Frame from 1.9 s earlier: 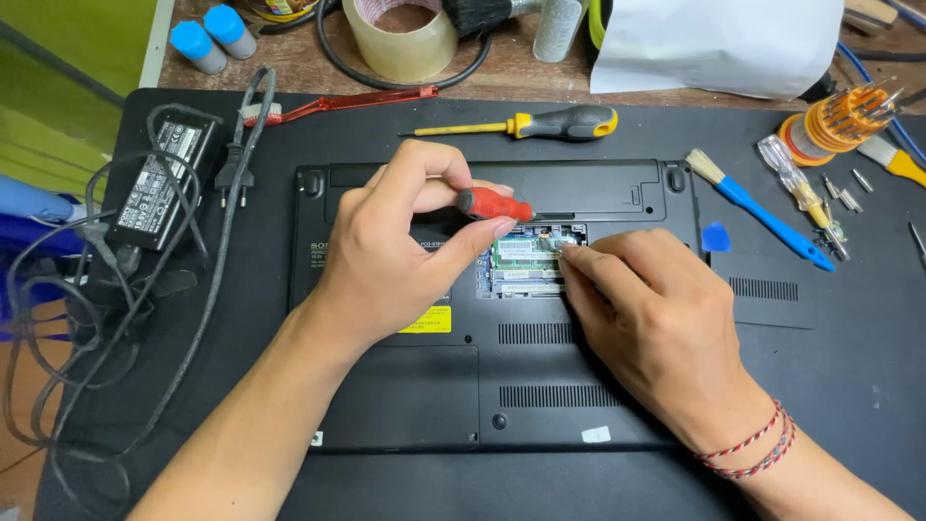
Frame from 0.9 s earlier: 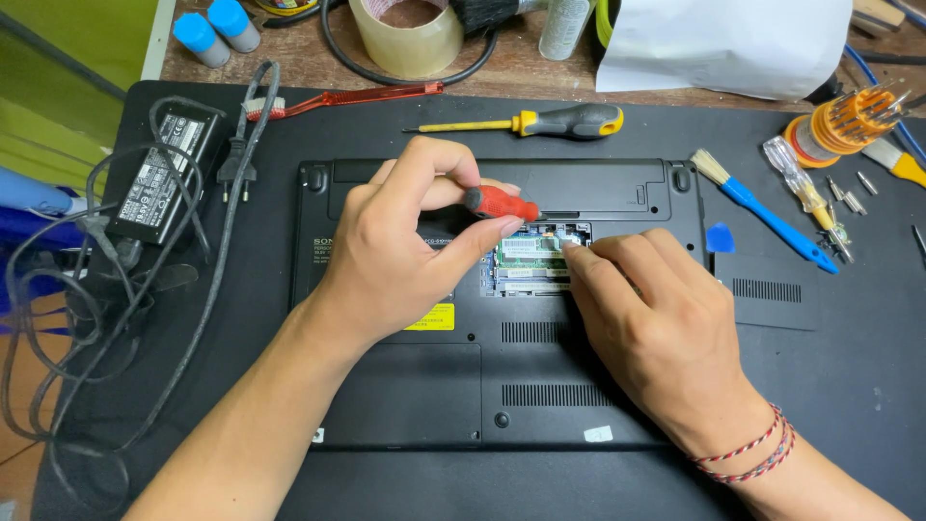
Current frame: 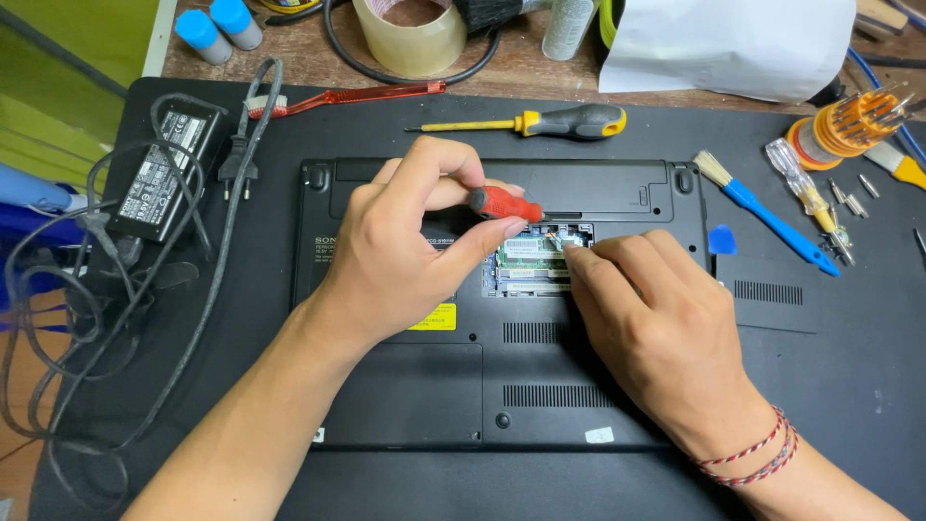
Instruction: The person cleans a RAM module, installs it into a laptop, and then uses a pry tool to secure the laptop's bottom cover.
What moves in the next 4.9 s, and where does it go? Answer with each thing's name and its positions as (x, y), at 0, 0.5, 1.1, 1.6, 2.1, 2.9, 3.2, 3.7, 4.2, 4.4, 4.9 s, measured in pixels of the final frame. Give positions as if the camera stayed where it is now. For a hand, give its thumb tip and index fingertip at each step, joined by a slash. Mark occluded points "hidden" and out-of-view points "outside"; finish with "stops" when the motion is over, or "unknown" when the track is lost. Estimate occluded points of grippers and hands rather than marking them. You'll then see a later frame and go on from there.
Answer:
curved black tweezers: (561, 245) (561, 246) (562, 245) (562, 245) (612, 239) (772, 179) (773, 197) (793, 182) (676, 262) (679, 251) (683, 253)
left hand: (513, 222)/(470, 190) (512, 224)/(469, 188) (514, 223)/(467, 188) (514, 226)/(472, 190) (510, 217)/(466, 180) (516, 212)/(472, 176) (507, 214)/(461, 178) (502, 216)/(461, 178) (510, 203)/(471, 162) (508, 201)/(483, 157) (510, 206)/(479, 162)
right hand: (581, 255)/(574, 252) (579, 256)/(574, 253) (580, 258)/(571, 255) (582, 257)/(573, 255) (621, 247)/(616, 247) (772, 186)/(772, 184) (775, 206)/(769, 206) (787, 192)/(785, 182) (660, 267)/(648, 238) stops

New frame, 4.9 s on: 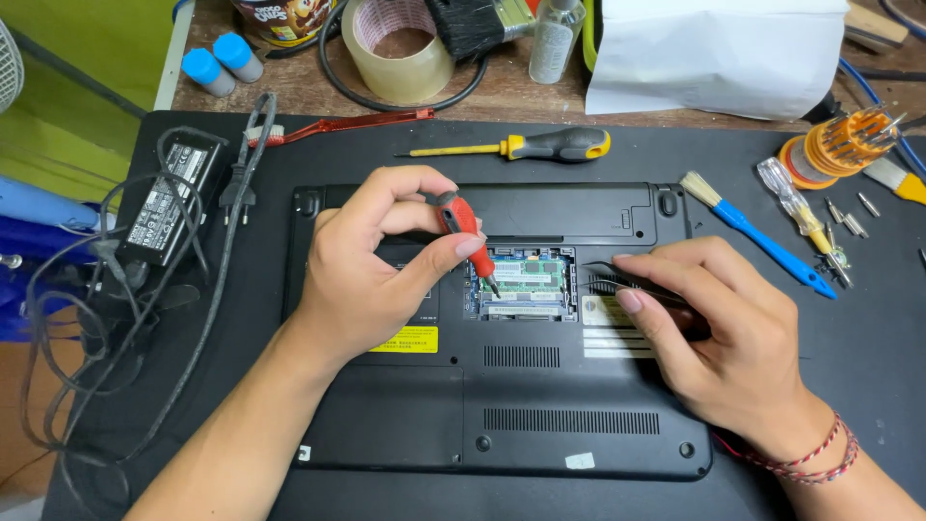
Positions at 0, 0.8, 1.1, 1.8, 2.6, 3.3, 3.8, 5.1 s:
red-handled screwdriver: (469, 237) (464, 227) (452, 214) (419, 188) (424, 228) (422, 242) stops
curved black tweezers: (644, 285) (646, 299) (697, 281) (720, 254) (755, 269) (655, 270) (769, 298) (769, 298)
left hand: (475, 238)/(445, 196) (472, 233)/(433, 195) (452, 212)/(416, 182) (417, 175)/(382, 152) (440, 227)/(447, 201) (455, 244)/(451, 195) (461, 285)/(473, 282) (475, 294)/(474, 291)
right hand: (633, 292)/(622, 264) (680, 280)/(653, 298) (735, 279)/(703, 323) (683, 255)/(701, 196) (736, 281)/(757, 269) (669, 270)/(670, 248) (585, 318)/(561, 297) (563, 341)/(563, 282)

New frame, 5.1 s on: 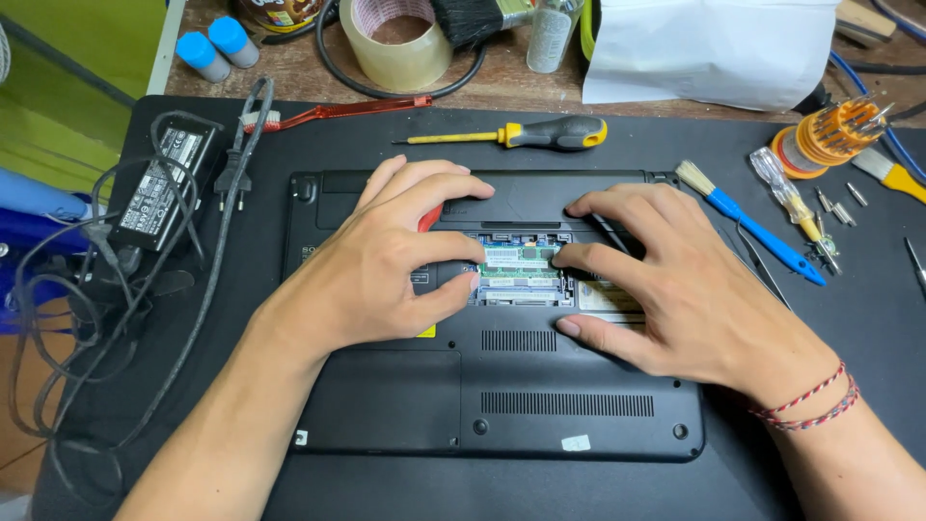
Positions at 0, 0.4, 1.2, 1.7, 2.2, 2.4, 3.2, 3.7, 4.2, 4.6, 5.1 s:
left hand: (475, 277)/(475, 275) (482, 280)/(472, 271) (482, 283)/(468, 269) (488, 287)/(470, 269) (489, 280)/(468, 272) (486, 272)/(473, 262) (492, 303)/(482, 256) (475, 278)/(479, 253) stops
right hand: (563, 324)/(563, 266) (557, 320)/(561, 258) (545, 331)/(564, 259) (550, 321)/(566, 261) (562, 298)/(569, 246) (557, 297)/(552, 243) (560, 301)/(558, 248) (563, 270)/(555, 249) (527, 255)/(528, 254) (519, 256)/(529, 252) (518, 258)/(532, 248)

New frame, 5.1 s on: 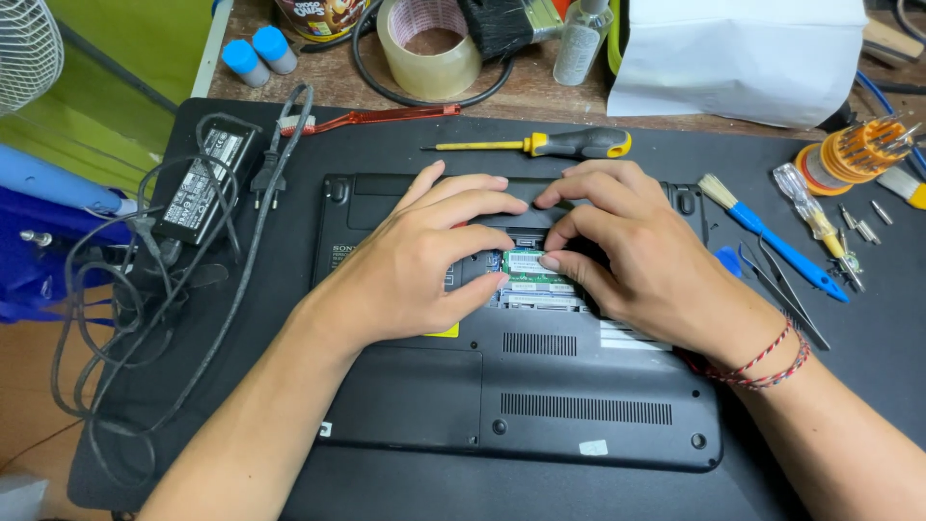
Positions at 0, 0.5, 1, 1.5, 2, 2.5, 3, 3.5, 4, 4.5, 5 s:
green RAM module: (540, 265) (540, 264) (543, 254) (548, 243) (550, 246) (543, 265) (540, 240) (511, 207) (540, 229) (546, 241) (515, 227)
white tissue: (736, 59) (736, 59) (736, 59) (736, 59) (736, 59) (736, 59) (736, 59) (736, 59) (736, 59) (791, 21) (852, 16)
left hand: (503, 282)/(504, 259) (505, 280)/(506, 258) (502, 271)/(514, 239) (504, 244)/(511, 223) (526, 286)/(516, 218) (541, 296)/(529, 234) (519, 248)/(505, 247) (504, 212)/(495, 213) (538, 235)/(524, 237) (542, 248)/(531, 245) (508, 233)/(497, 238)
right hand: (542, 261)/(556, 253) (543, 261)/(556, 252) (555, 247)/(564, 249) (565, 226)/(567, 243) (568, 225)/(570, 237) (550, 240)/(554, 251) (657, 137)/(647, 108) (791, 68)/(819, 20) (777, 70)/(781, 43) (761, 83)/(747, 88) outside

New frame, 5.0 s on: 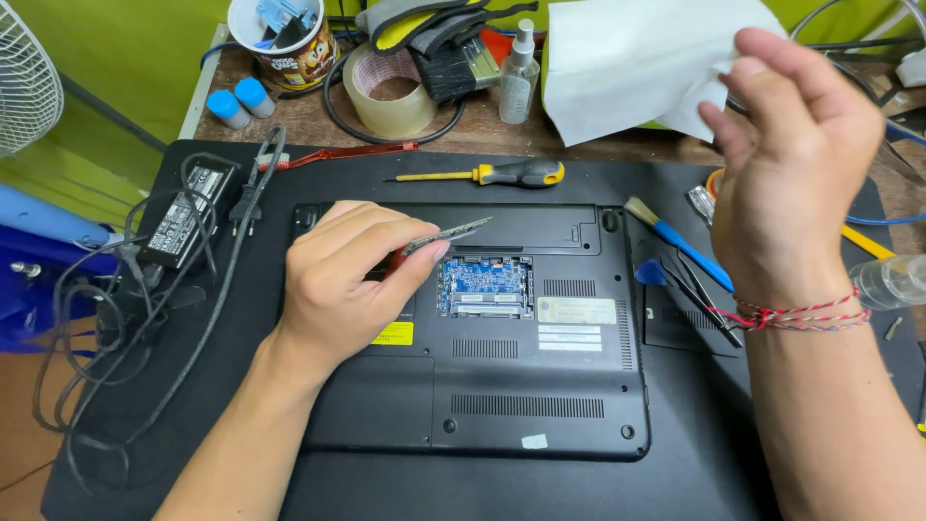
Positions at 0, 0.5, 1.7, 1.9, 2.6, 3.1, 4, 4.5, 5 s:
green RAM module: (447, 234) (445, 246) (453, 256) (451, 254) (429, 256) (446, 285) (440, 274) (428, 265) (434, 258)
white tissue: (651, 72) hidden (485, 289) (484, 292) (486, 291) (492, 290) (485, 297) (506, 265) (470, 298)
left hand: (441, 239)/(431, 243) (439, 249)/(433, 250) (462, 309)/(448, 263) (456, 296)/(436, 279) (417, 253)/(407, 281) (437, 272)/(426, 296) (430, 266)/(416, 292) (414, 255)/(397, 285) (438, 273)/(401, 302)

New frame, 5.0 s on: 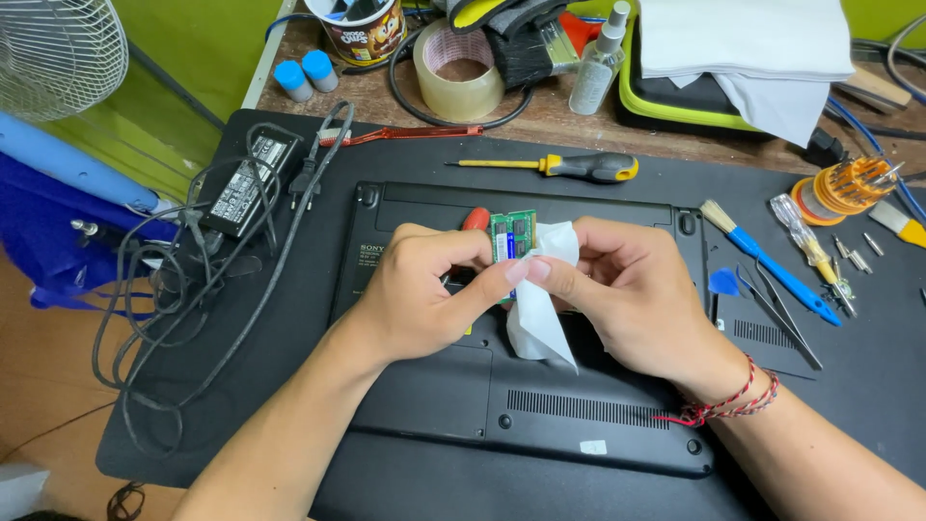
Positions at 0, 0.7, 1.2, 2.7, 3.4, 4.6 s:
green RAM module: (514, 252) (491, 238) (494, 233) (526, 288) (523, 284) (507, 267)
white tissue: (544, 297) (559, 269) (543, 294) (577, 271) (569, 258) (545, 279)
left hand: (519, 267)/(472, 295) (497, 248)/(460, 289) (503, 251)/(476, 284) (530, 303)/(485, 323) (525, 293)/(493, 321) (509, 262)/(484, 291)
right hand: (532, 269)/(532, 279) (565, 228)/(548, 222) (539, 256)/(524, 251) (573, 238)/(567, 240) (572, 234)/(559, 226) (539, 264)/(535, 250)

